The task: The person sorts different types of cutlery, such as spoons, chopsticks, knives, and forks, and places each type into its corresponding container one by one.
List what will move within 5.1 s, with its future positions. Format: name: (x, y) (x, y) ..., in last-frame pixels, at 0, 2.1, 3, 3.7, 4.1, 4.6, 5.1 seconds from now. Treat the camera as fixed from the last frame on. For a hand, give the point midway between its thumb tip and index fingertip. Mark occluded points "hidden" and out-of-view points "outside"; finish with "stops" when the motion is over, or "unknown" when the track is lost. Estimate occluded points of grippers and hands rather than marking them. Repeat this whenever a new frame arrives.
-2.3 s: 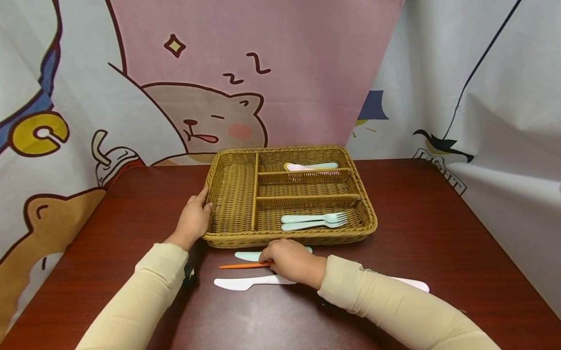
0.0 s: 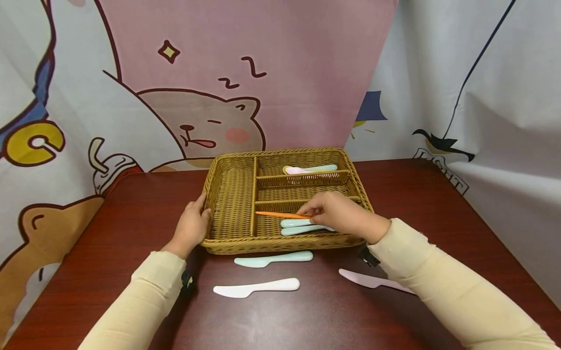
orange plastic fork: (294, 216) (311, 225) stops
right hand: (310, 219) (324, 218) (326, 208) (344, 221) (359, 236) (373, 253) (382, 268)

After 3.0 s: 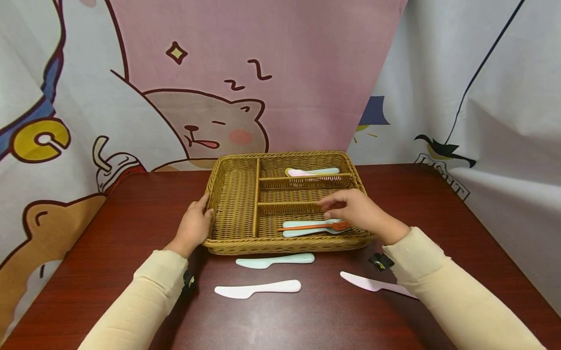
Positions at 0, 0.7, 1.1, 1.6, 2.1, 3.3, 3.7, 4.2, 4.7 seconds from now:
pink plastic knife: (385, 286) (385, 286) (385, 286) (385, 286) (385, 286) (386, 286) (386, 287) (381, 279) (371, 250)
right hand: (328, 210) (346, 223) (361, 238) (375, 256) (383, 271) (390, 289) (388, 292) (382, 282) (373, 251)

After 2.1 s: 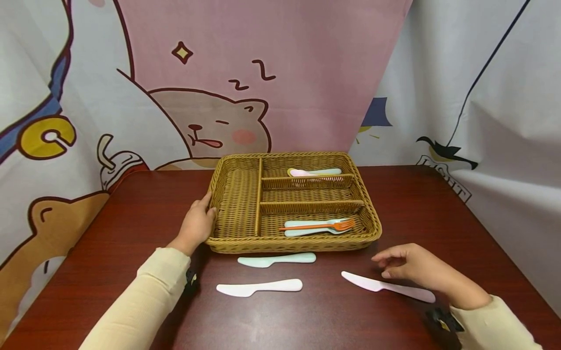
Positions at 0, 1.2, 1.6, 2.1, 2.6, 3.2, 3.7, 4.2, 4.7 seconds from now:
pink plastic knife: (387, 287) (387, 286) (387, 287) (382, 279) (373, 250) (345, 220) (317, 204) (293, 193) (275, 185)
right hand: (385, 271) (391, 289) (389, 292) (384, 282) (374, 251) (348, 221) (320, 205) (295, 191) (277, 181)

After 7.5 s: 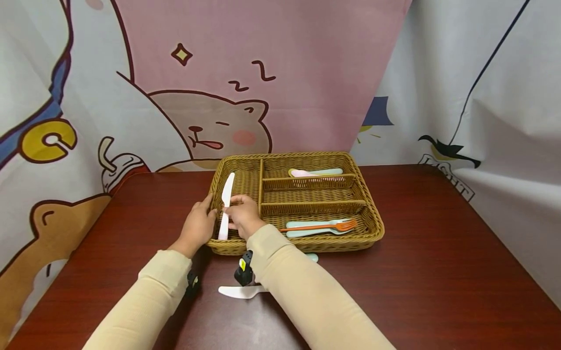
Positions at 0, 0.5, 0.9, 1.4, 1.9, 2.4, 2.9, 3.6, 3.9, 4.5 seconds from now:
right hand: (230, 204) (232, 209) (234, 210) (235, 212) (232, 205) (234, 199) (237, 209) (246, 247) (253, 260) (270, 282)

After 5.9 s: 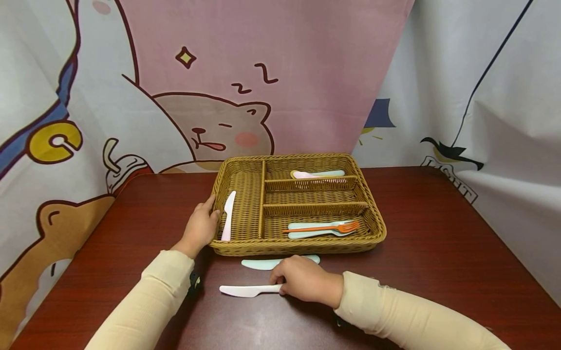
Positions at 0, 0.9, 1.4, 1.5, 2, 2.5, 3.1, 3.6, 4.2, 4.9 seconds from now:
white plastic knife: (262, 289) (250, 264) (244, 240) (243, 234) (233, 213) (229, 202) (227, 198) (225, 199) (225, 204) (224, 212)
right hand: (280, 293) (271, 271) (260, 252) (257, 247) (243, 227) (236, 215) (233, 207) (229, 208) (230, 210) (231, 216)

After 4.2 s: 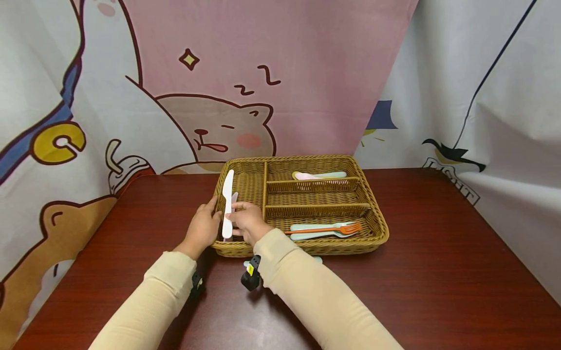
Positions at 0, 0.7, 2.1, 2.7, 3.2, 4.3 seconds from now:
white plastic knife: (228, 205) (226, 213) (229, 218) stops
right hand: (232, 211) (233, 217) (233, 210) (235, 224) (246, 242) (281, 267)

